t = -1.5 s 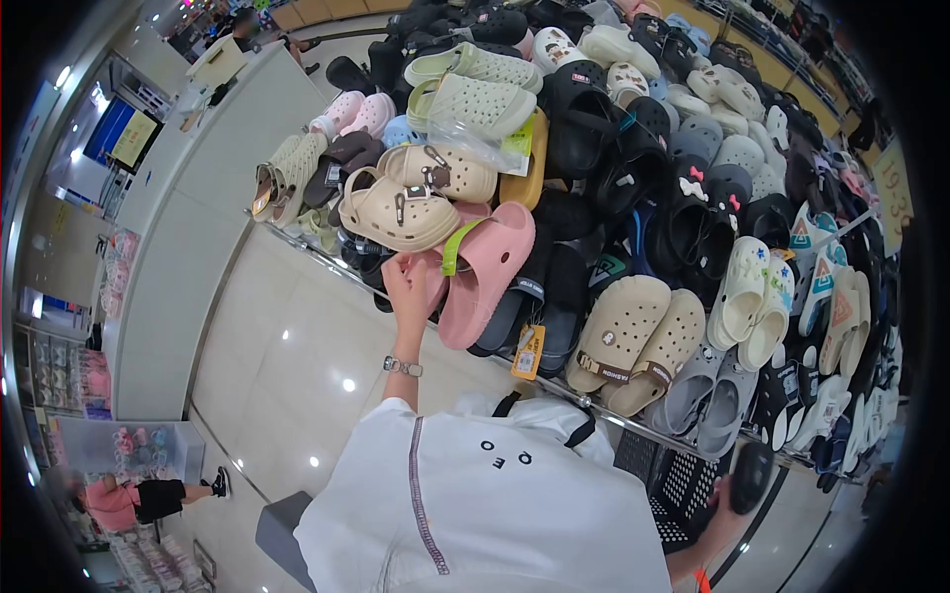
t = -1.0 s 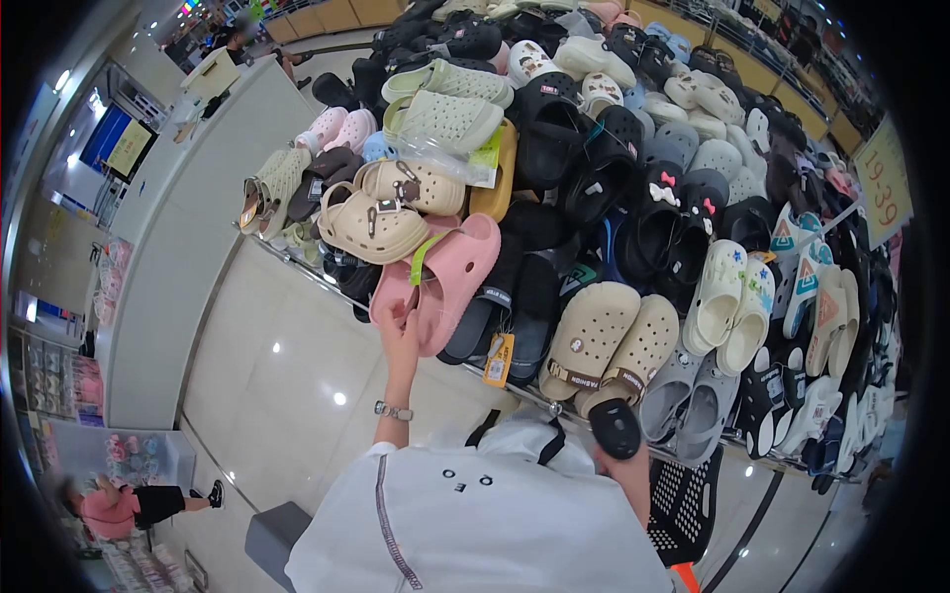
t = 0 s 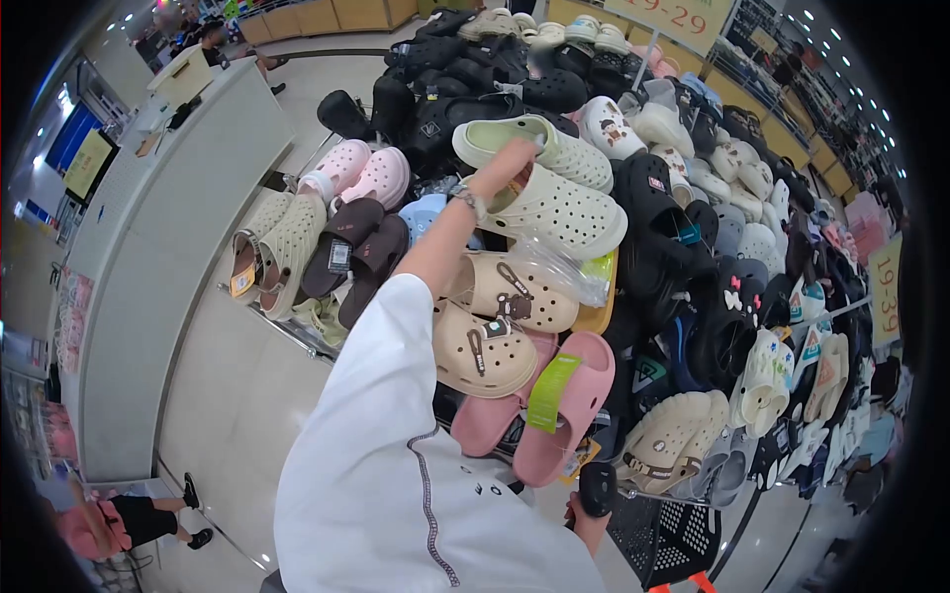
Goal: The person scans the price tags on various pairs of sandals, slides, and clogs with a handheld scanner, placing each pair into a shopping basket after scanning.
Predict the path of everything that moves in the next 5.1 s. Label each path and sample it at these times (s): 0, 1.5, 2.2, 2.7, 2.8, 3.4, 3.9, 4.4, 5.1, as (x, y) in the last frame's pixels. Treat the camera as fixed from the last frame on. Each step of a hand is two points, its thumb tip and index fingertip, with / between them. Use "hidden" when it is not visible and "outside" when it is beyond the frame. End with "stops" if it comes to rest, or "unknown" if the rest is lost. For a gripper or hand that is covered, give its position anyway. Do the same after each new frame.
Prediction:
black handheld barcode scanner: (595, 489) (588, 475) (587, 473) (598, 468) (596, 461) (522, 384) (531, 364) (540, 376) (557, 377)
pair of pale green clogs: (543, 185) (299, 176) (357, 183) stops
pair of beige clogs with bear charms: (497, 322) (497, 322) (497, 322) (497, 322) (497, 322) (480, 314) (481, 313) (472, 334) (434, 386)
left hand: (532, 153)/(533, 161) (284, 176)/(278, 175) (354, 172)/(348, 168) (368, 187)/(346, 176) (382, 202)/(363, 188) (417, 279)/(428, 273) (473, 322)/(489, 297) (454, 338)/(461, 325) (398, 381)/(412, 366)
right hand: (574, 498)/(577, 498) (567, 478)/(570, 483) (564, 475)/(567, 477) (571, 472)/(580, 470) (565, 467)/(578, 459) (490, 403)/(507, 374) (501, 380)/(511, 362) (510, 393)/(520, 374) (518, 389)/(532, 364)

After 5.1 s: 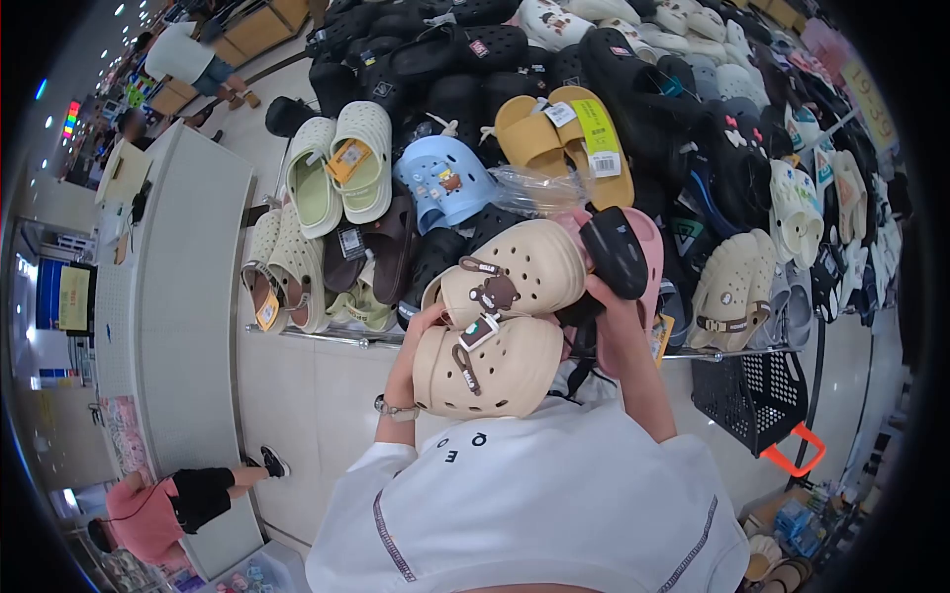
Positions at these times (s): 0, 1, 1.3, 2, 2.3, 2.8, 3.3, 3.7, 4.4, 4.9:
black handheld barcode scanner: (613, 255) (674, 276) (707, 309) (737, 353) (728, 347) (519, 312) (499, 273) (526, 256) (500, 258) (436, 302)
pair of beige clogs with bear charms: (497, 316) (453, 274) (397, 263) (428, 228) stops
pair of pink slides with green label: (631, 289) (631, 289) (631, 289) (631, 289) (631, 289) (631, 289) (594, 284) (631, 276) (693, 229) (696, 238)
left hand: (461, 325)/(468, 305) (425, 283)/(430, 257) (359, 268)/(357, 250) (422, 226)/(396, 214) (426, 283)/(396, 262) (545, 362)/(554, 325) (514, 322)/(528, 293) (532, 305)/(546, 283) (518, 299)/(527, 279) (467, 335)/(473, 307)
right hand: (581, 280)/(584, 252) (640, 297)/(654, 272) (674, 320)/(681, 309) (704, 359)/(709, 340) (691, 392)/(690, 333) (580, 374)/(603, 321) (575, 297)/(592, 285) (631, 297)/(648, 288) (697, 220)/(706, 218) (551, 267)/(550, 242)

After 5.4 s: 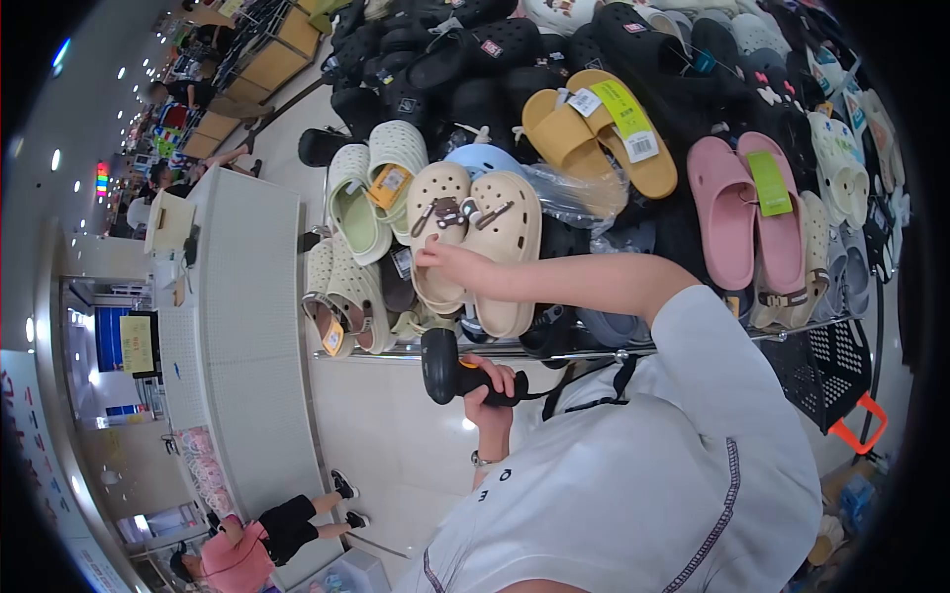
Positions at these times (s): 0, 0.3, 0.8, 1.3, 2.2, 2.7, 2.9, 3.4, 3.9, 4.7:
black handheld barcode scanner: (445, 366) (446, 367) (451, 359) (531, 303) (775, 403) (834, 418) (855, 381) (893, 347) hidden hidden
pair of beige clogs with bear charms: (475, 237) (474, 245) (599, 257) (610, 238) (644, 265) stops
black shopping basket with orange handle: (824, 371) (824, 371) (824, 371) (824, 371) (824, 371) (824, 371) (824, 371) (838, 359) (851, 384) (880, 383)
left hand: (483, 390)/(480, 361) (483, 392)/(480, 362) (491, 389)/(492, 354) (555, 349)/(564, 315) (770, 441)/(773, 418) (826, 448)/(828, 438) (851, 408)/(850, 403) (890, 370)/(889, 364) unknown
right hand: (455, 265)/(443, 255) (456, 267)/(454, 257) (603, 267)/(598, 260) (613, 268)/(610, 251) (772, 462)/(801, 422) (840, 461)/(850, 451) (866, 435)/(875, 426) (869, 431)/(866, 435) (872, 450)/(870, 453) (877, 437)/(878, 436)

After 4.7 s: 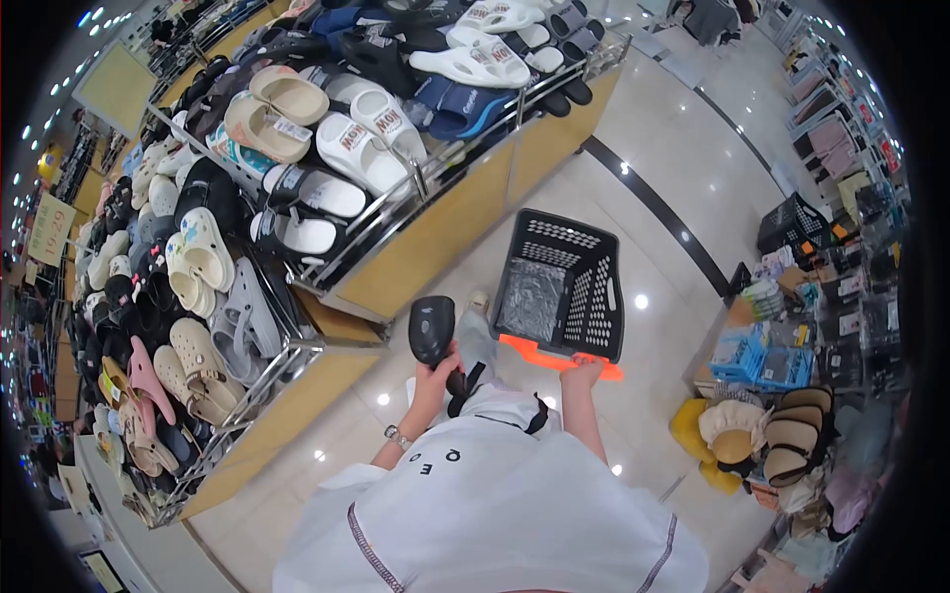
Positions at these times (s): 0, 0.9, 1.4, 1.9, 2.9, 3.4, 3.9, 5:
black handheld barcode scanner: (432, 332) (428, 154) (498, 105) (532, 86) (528, 45) (542, 40) (564, 44) (538, 37)
black shopping basket with orange handle: (558, 289) (610, 199) (627, 147) (632, 114) (624, 20) stops
pair of gray and black Orion slides: (574, 28) (574, 28) (574, 28) (574, 28) (572, 25) (580, 11) (574, 2) outside
left hand: (454, 358)/(453, 348) (442, 171)/(444, 168) (517, 120)/(514, 117) (553, 96)/(550, 95) (550, 51)/(543, 49) (558, 43)/(556, 45) (580, 48)/(564, 47) (563, 40)/(550, 40)
right hand: (595, 357)/(591, 358) (627, 238)/(622, 233) (643, 181)/(638, 180) (646, 139)/(642, 139) (574, 24)/(575, 33) (595, 9)/(589, 14) (588, 1)/(582, 2) outside/(562, 2)

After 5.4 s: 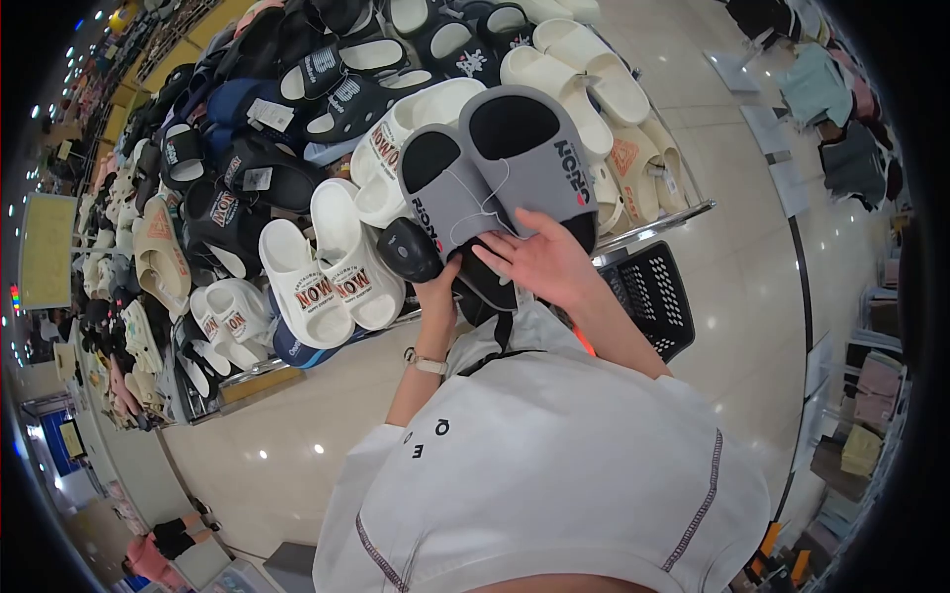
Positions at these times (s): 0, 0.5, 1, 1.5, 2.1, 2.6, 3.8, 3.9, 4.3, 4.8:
black handheld barcode scanner: (410, 251) (386, 262) (360, 295) (351, 322) (333, 303) (372, 291) (464, 300) (466, 306) (449, 299) (469, 243)
pair of gray and black Orion slides: (497, 185) (466, 203) (449, 236) (464, 225) (436, 215) (454, 224) (583, 173) (539, 152) (459, 165) (453, 171)
left hand: (460, 259)/(436, 240) (430, 269)/(409, 250) (397, 299)/(399, 280) (405, 315)/(383, 300) (377, 295)/(360, 281) (414, 289)/(392, 285) (500, 316)/(482, 295) (501, 323)/(485, 304) (486, 314)/(466, 300) (506, 252)/(477, 245)
right hand: (523, 212)/(498, 210) (513, 222)/(523, 229) (513, 250)/(511, 229) (565, 254)/(577, 226) (522, 251)/(527, 218) (519, 252)/(541, 240) (608, 165)/(595, 151) (580, 147)/(575, 133) (468, 192)/(481, 154) (474, 206)/(493, 196)

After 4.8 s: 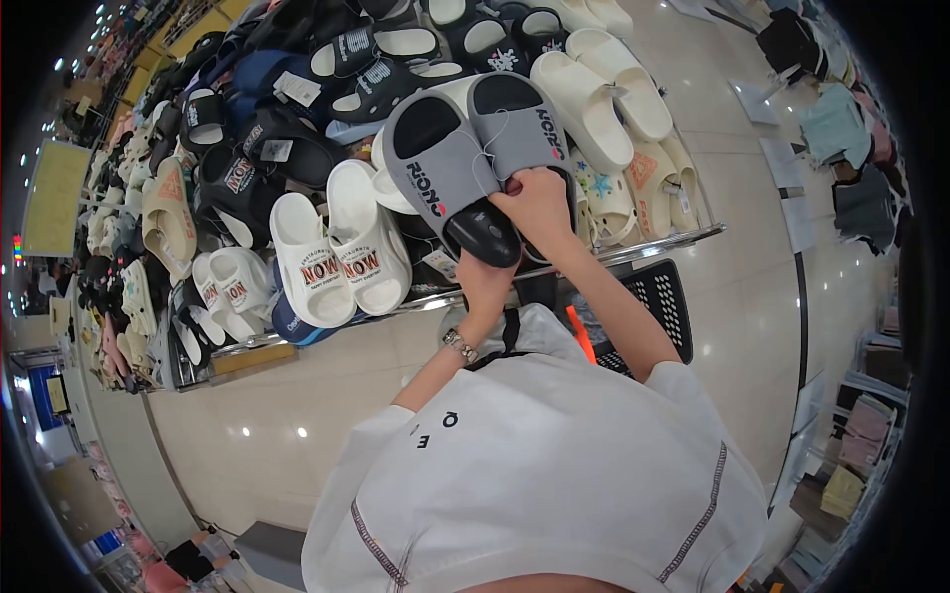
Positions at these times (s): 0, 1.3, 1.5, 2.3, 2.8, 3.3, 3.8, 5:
black handheld barcode scanner: (484, 236) (452, 246) (450, 261) (441, 297) (420, 291) (449, 275) (470, 272) (448, 267)
pair of gray and black Orion slides: (478, 160) (478, 181) (473, 178) (435, 200) (476, 193) (698, 292) (646, 323) (589, 290)
left hand: (519, 248)/(491, 238) (485, 269)/(473, 245) (477, 285)/(468, 270) (473, 324)/(457, 307) (457, 313)/(452, 306) (480, 299)/(475, 285) (499, 299)/(493, 286) (479, 285)/(469, 281)
right hand: (494, 198)/(514, 191) (500, 214)/(485, 207) (489, 206)/(480, 200) (457, 187)/(456, 184) (488, 169)/(486, 163) (725, 316)/(728, 306) (667, 328)/(674, 319) (605, 92)/(614, 90)

